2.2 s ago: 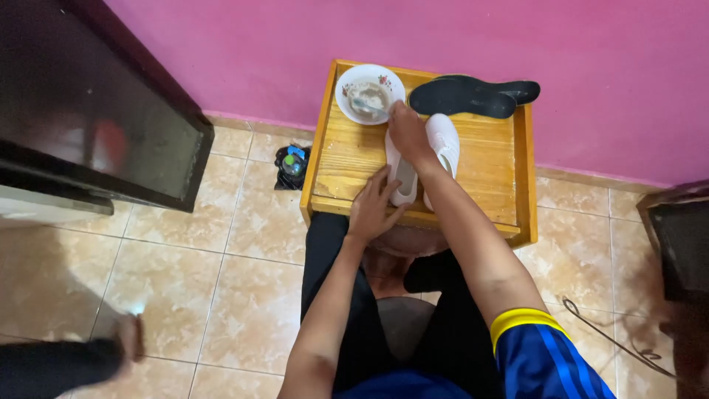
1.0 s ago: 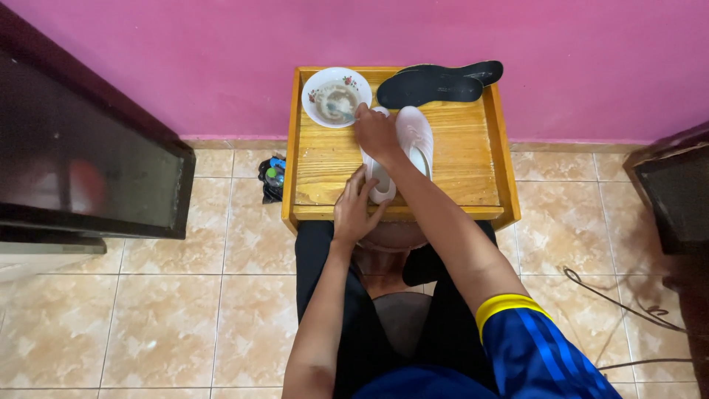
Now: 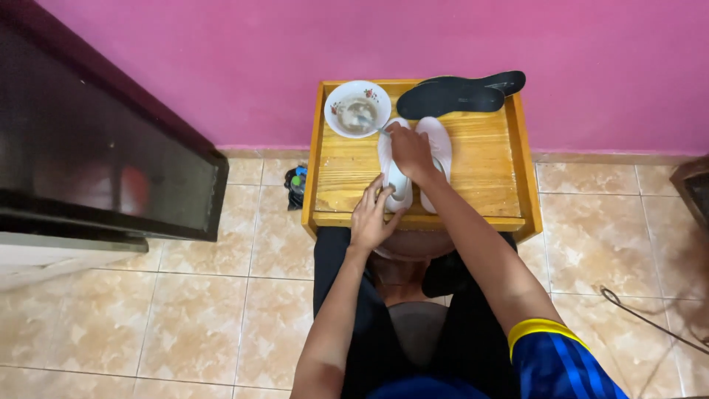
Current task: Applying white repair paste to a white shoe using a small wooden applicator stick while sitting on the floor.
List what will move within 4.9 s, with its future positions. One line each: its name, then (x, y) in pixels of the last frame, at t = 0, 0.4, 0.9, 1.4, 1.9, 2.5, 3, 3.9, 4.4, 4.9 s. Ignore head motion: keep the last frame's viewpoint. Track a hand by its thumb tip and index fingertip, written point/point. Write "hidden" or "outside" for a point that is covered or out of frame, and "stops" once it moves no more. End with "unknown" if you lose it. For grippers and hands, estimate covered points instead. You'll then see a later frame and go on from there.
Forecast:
white canvas shoe: (438, 160) (438, 160) (438, 160) (429, 166) (436, 166) (451, 210) (446, 212) (439, 218) stops
left hand: (404, 209)/(393, 190) (404, 208)/(392, 190) (404, 209)/(391, 190) (402, 209)/(390, 193) (420, 188)/(410, 183) (439, 214)/(445, 207) (427, 213)/(431, 210) (424, 224)/(431, 220) (431, 227)/(435, 213) (431, 213)/(431, 209)
right hand: (397, 139)/(387, 131) (382, 145)/(383, 137) (369, 143)/(375, 139) (438, 166)/(439, 159) (443, 190)/(451, 169) (456, 247)/(453, 227) (453, 247)/(453, 233) (435, 225)/(437, 211) (451, 212)/(444, 204) (437, 215)/(452, 199)

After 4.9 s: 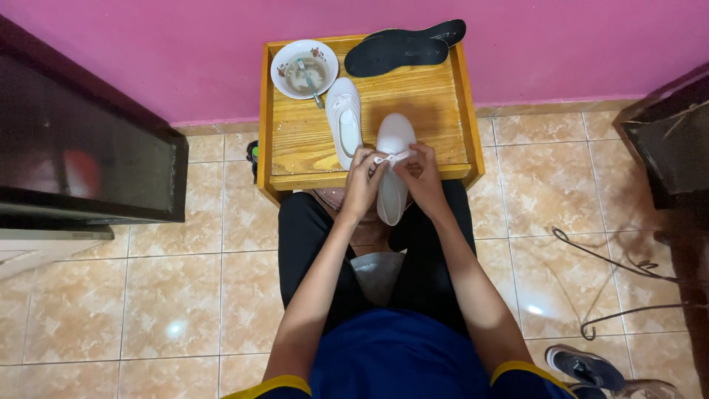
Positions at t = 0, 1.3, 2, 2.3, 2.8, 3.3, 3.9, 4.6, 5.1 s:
left hand: (387, 163)/(387, 159) (388, 165)/(387, 161) (383, 169)/(384, 160) (387, 162)/(389, 156) (389, 166)/(393, 158) (392, 158)/(397, 149) (395, 160)/(397, 158) (394, 163)/(394, 162) (393, 162)/(400, 152)
right hand: (393, 165)/(408, 148) (438, 153)/(439, 140) (431, 153)/(422, 154) (400, 173)/(395, 156) (397, 168)/(400, 164) (401, 162)/(401, 165) (409, 167)/(405, 163) (405, 170)/(399, 161) (410, 164)/(410, 153)

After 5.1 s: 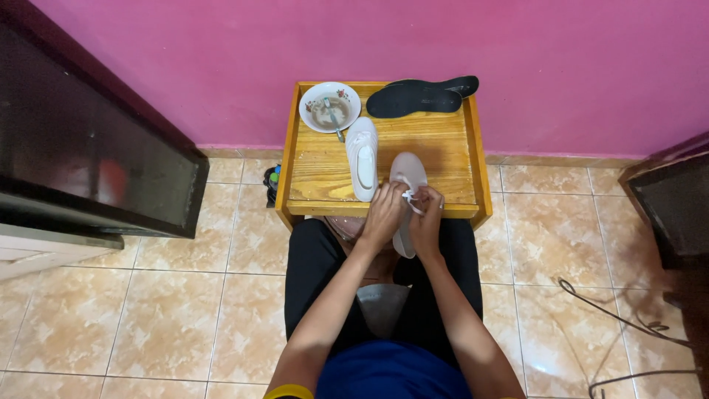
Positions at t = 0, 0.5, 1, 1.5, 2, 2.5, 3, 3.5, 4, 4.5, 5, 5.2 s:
left hand: (401, 197)/(408, 189) (420, 195)/(425, 190) (415, 193)/(416, 182) (393, 210)/(400, 191) (396, 207)/(399, 197) (399, 204)/(402, 187) (396, 200)/(394, 202) (398, 201)/(395, 191) (407, 186)/(397, 193) (401, 200)/(401, 197) (398, 184)/(399, 183) (402, 177)/(405, 168)
right hand: (417, 200)/(417, 190) (412, 200)/(413, 198) (412, 193)/(416, 199) (414, 200)/(419, 201) (404, 213)/(407, 208) (410, 218)/(407, 204) (412, 207)/(416, 197) (413, 212)/(408, 200) (417, 212)/(411, 201) stops

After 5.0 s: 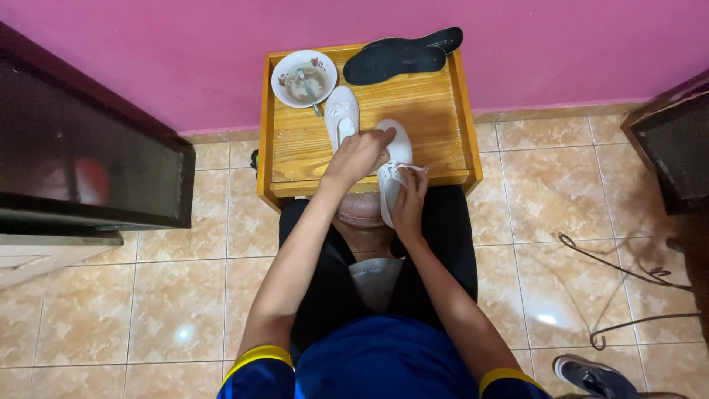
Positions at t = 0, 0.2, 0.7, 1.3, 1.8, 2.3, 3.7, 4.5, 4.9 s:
left hand: (382, 150)/(382, 149) (383, 142)/(385, 133) (383, 155)/(382, 156) (377, 179)/(385, 183) (382, 179)/(395, 174) (397, 177)/(395, 172) (386, 179)/(394, 172) (383, 173)/(392, 164) (388, 182)/(393, 170)
right hand: (404, 183)/(396, 169) (407, 182)/(398, 168) (407, 182)/(399, 168) (398, 184)/(384, 188) (391, 193)/(382, 194) (410, 179)/(401, 181) (405, 155)/(403, 156) (408, 157)/(409, 148) (401, 144)/(411, 129)

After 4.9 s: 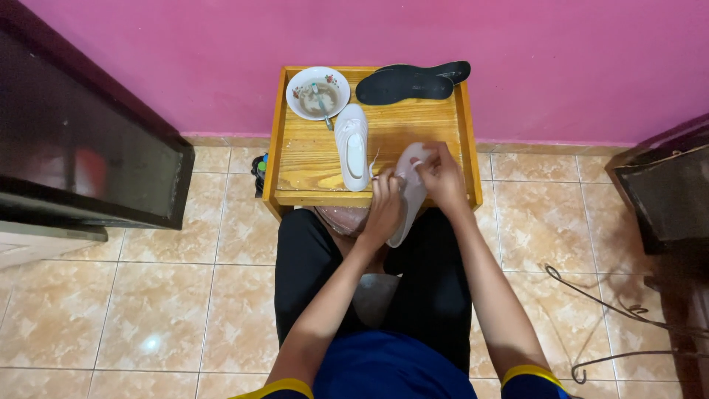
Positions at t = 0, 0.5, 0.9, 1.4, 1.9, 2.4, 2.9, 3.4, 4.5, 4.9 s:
left hand: (396, 200)/(402, 188) (394, 198)/(399, 190) (398, 201)/(402, 189) (400, 201)/(402, 184) (395, 198)/(398, 180) (398, 198)/(405, 179) (411, 203)/(417, 201) (448, 223)/(447, 216) (399, 180)/(404, 176) (408, 178)/(401, 173)
right hand: (413, 164)/(423, 151) (439, 153)/(444, 151) (440, 190)/(441, 192) (406, 188)/(402, 183) (401, 210)/(410, 171) (422, 193)/(417, 184) (420, 192)/(421, 189) (415, 191)/(422, 190) (419, 192)/(422, 192) (423, 195)/(422, 191)

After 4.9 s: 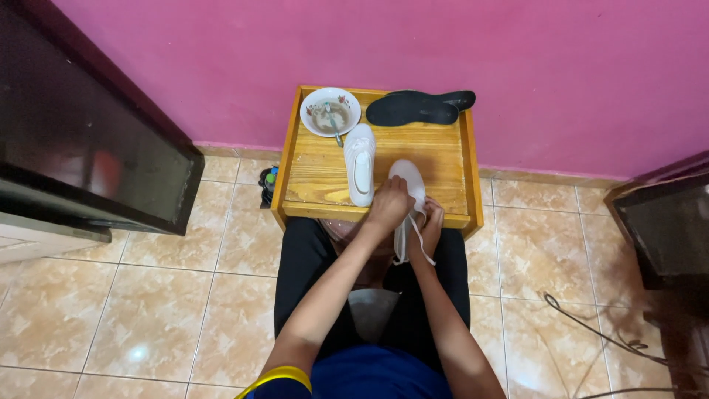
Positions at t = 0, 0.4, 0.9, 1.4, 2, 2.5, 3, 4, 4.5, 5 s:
left hand: (410, 195)/(403, 190) (410, 205)/(409, 198) (411, 202)/(413, 197) (393, 187)/(398, 180) (407, 208)/(392, 194) (396, 217)/(393, 202) (403, 215)/(396, 205) (399, 215)/(395, 201) (396, 214)/(398, 201) (390, 210)/(397, 201)
right hand: (423, 211)/(423, 207) (425, 212)/(426, 205) (424, 207)/(436, 183) (416, 211)/(429, 187) (416, 214)/(427, 186) (392, 195)/(398, 182) (389, 189)/(396, 190) (408, 198)/(410, 196) (421, 201)/(419, 201) (407, 207)/(418, 200)

